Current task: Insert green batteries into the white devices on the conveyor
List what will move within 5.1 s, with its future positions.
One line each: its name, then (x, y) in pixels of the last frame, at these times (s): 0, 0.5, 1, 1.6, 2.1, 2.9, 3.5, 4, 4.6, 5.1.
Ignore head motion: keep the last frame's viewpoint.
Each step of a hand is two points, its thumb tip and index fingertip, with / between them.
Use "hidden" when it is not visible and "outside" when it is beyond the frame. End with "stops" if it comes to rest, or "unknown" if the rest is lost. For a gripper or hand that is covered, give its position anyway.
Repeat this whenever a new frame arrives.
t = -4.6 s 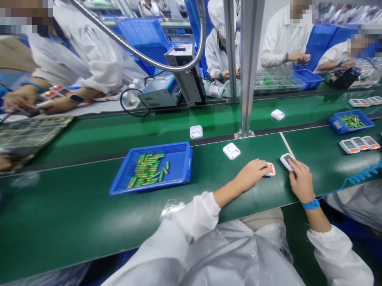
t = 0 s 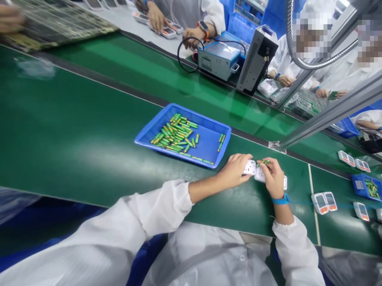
white device with orange-trimmed screen: (249, 167) (249, 167) (248, 167) (250, 168) (249, 168) (251, 167) (299, 191) (325, 194) stops
pair of green batteries: (262, 162) (254, 171) (254, 171) (255, 169) (254, 167) (254, 168) hidden hidden hidden hidden
left hand: (249, 175)/(252, 160) (250, 175)/(250, 162) (249, 174)/(250, 163) (249, 175)/(250, 164) (249, 176)/(251, 164) (250, 175)/(253, 164) (272, 187)/(283, 181) (251, 191)/(260, 183) (251, 187)/(254, 183) (250, 182)/(256, 179)
right hand: (261, 164)/(262, 161) (255, 174)/(252, 170) (253, 175)/(248, 166) (257, 172)/(253, 165) (259, 165)/(257, 163) (256, 172)/(255, 162) (299, 199)/(299, 189) (307, 179)/(304, 170) (202, 141)/(196, 136) (203, 143)/(198, 142)

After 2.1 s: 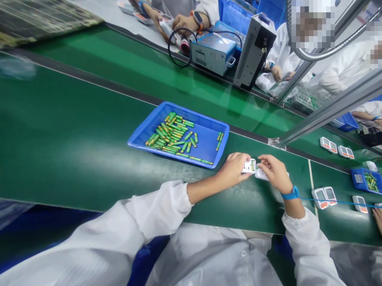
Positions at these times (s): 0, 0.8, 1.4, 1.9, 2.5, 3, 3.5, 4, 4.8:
white device with orange-trimmed screen: (262, 173) hidden hidden hidden hidden hidden (242, 174) (238, 171) (239, 172)
white device with orange-trimmed screen: (248, 166) (250, 166) (299, 188) (325, 189) (325, 189) (325, 189) (325, 189) (325, 189) hidden
pair of green batteries: hidden hidden hidden hidden hidden hidden (235, 162) (246, 174) (245, 176)
left hand: (249, 174)/(251, 162) (250, 173)/(252, 162) (272, 184)/(284, 178) (251, 189)/(260, 181) (251, 185)/(254, 181) (250, 180)/(256, 177) (246, 184)/(250, 164) (240, 180)/(246, 162) (244, 180)/(246, 166)
right hand: (259, 163)/(257, 161) (256, 170)/(254, 160) (299, 195)/(300, 186) (307, 175)/(304, 167) (199, 140)/(193, 135) (200, 142)/(196, 141) (237, 162)/(232, 158) (247, 176)/(245, 175) (246, 180)/(243, 170)

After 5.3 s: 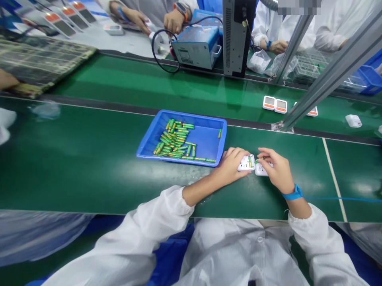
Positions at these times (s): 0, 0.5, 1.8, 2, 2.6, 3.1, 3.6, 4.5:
white device with orange-trimmed screen: (246, 163) (245, 163) (253, 164) (253, 168) (341, 161) (348, 160) stops
white device with orange-trimmed screen: (263, 168) (263, 168) (263, 168) (263, 168) (263, 168) (263, 168) (263, 168) (261, 177)
white device with orange-trimmed screen: (353, 121) (353, 121) (353, 121) (353, 121) (353, 121) (316, 109) (346, 112) (275, 163)
pair of green batteries: (252, 161) (251, 162) (258, 163) (259, 168) hidden hidden hidden hidden
left hand: (249, 172)/(250, 156) (250, 171)/(249, 157) (253, 174)/(256, 155) (252, 174)/(258, 160) (257, 180)/(269, 172) (248, 168)/(259, 164) (247, 167)/(258, 162) (255, 185)/(267, 168)
right hand: (259, 160)/(257, 151) (253, 162)/(248, 158) (254, 165)/(250, 163) (254, 172)/(251, 166) (337, 170)/(336, 158) (299, 115)/(309, 108) (327, 122)/(334, 114) (273, 171)/(267, 153)

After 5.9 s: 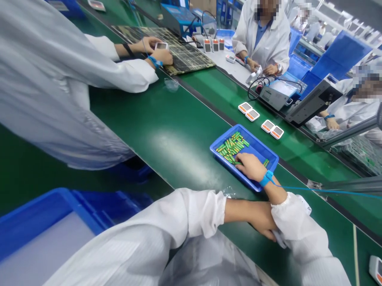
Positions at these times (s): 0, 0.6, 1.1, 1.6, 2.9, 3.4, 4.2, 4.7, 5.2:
pair of green batteries: (238, 163) (282, 189) (290, 232) (279, 234) (284, 238) (284, 235) (284, 236) (281, 234) (287, 236)
left hand: (275, 243)/(291, 242) (271, 237)/(285, 229) (270, 241)/(284, 225) (271, 241)/(282, 226) (270, 240)/(287, 227) (270, 239)/(285, 226) (270, 239)/(285, 226) (270, 239)/(285, 226) (270, 240)/(282, 226)
right hand: (237, 165)/(236, 163) (284, 193)/(280, 186) (290, 234)/(289, 231) (281, 246)/(276, 238) (291, 245)/(287, 240) (292, 241)/(288, 238) (293, 241)/(289, 238) (289, 238)/(286, 234) (287, 236)/(283, 222)

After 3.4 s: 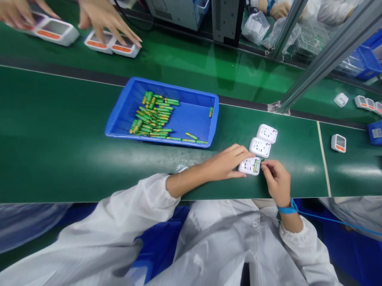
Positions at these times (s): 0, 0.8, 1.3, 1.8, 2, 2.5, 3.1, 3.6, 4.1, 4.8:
pair of green batteries: hidden hidden hidden hidden hidden hidden (170, 122) (205, 123) (279, 149) (284, 152)
left hand: (246, 177)/(255, 160) (246, 177)/(255, 159) (246, 177)/(255, 159) (247, 177)/(254, 160) (248, 176)/(255, 160) (248, 179)/(259, 167) (248, 179)/(257, 168) (248, 170)/(256, 156) (255, 148)/(260, 141) (256, 158)/(260, 150)
right hand: (265, 166)/(261, 166) (266, 166)/(263, 166) (261, 166)/(259, 164) (254, 168)/(248, 158) (203, 139)/(199, 139) (157, 121)/(158, 114) (171, 124)/(172, 126) (195, 127)/(188, 122) (277, 147)/(270, 143) (283, 148)/(276, 147)

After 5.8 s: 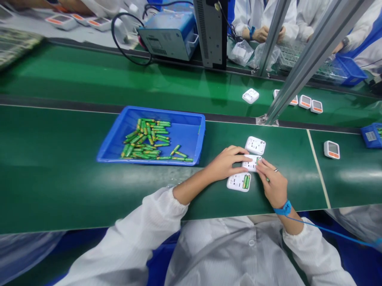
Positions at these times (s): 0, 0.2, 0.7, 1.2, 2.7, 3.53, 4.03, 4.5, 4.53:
white device with orange-trimmed screen: (239, 181) (239, 181) (239, 181) (239, 181) (242, 183) (294, 175) (307, 164) (335, 156) (338, 156)
white device with orange-trimmed screen: (252, 163) (252, 163) (254, 164) (253, 163) (255, 167) (316, 173) (327, 164) (354, 155) (354, 155)
white device: (251, 96) (251, 96) (251, 96) (251, 96) (251, 96) (251, 96) (251, 96) (174, 65) (173, 64)
left hand: (248, 171)/(252, 162) (248, 171)/(252, 162) (247, 170)/(251, 162) (247, 171)/(252, 162) (244, 181)/(245, 163) (280, 176)/(288, 173) (257, 147)/(262, 139) (189, 83)/(185, 85) (189, 83)/(185, 85)
right hand: (260, 171)/(252, 168) (258, 173)/(250, 165) (266, 172)/(268, 163) (262, 167)/(263, 167) (255, 165)/(257, 157) (301, 179)/(298, 166) (304, 171)/(301, 161) (316, 154)/(313, 144) (309, 151)/(306, 141)

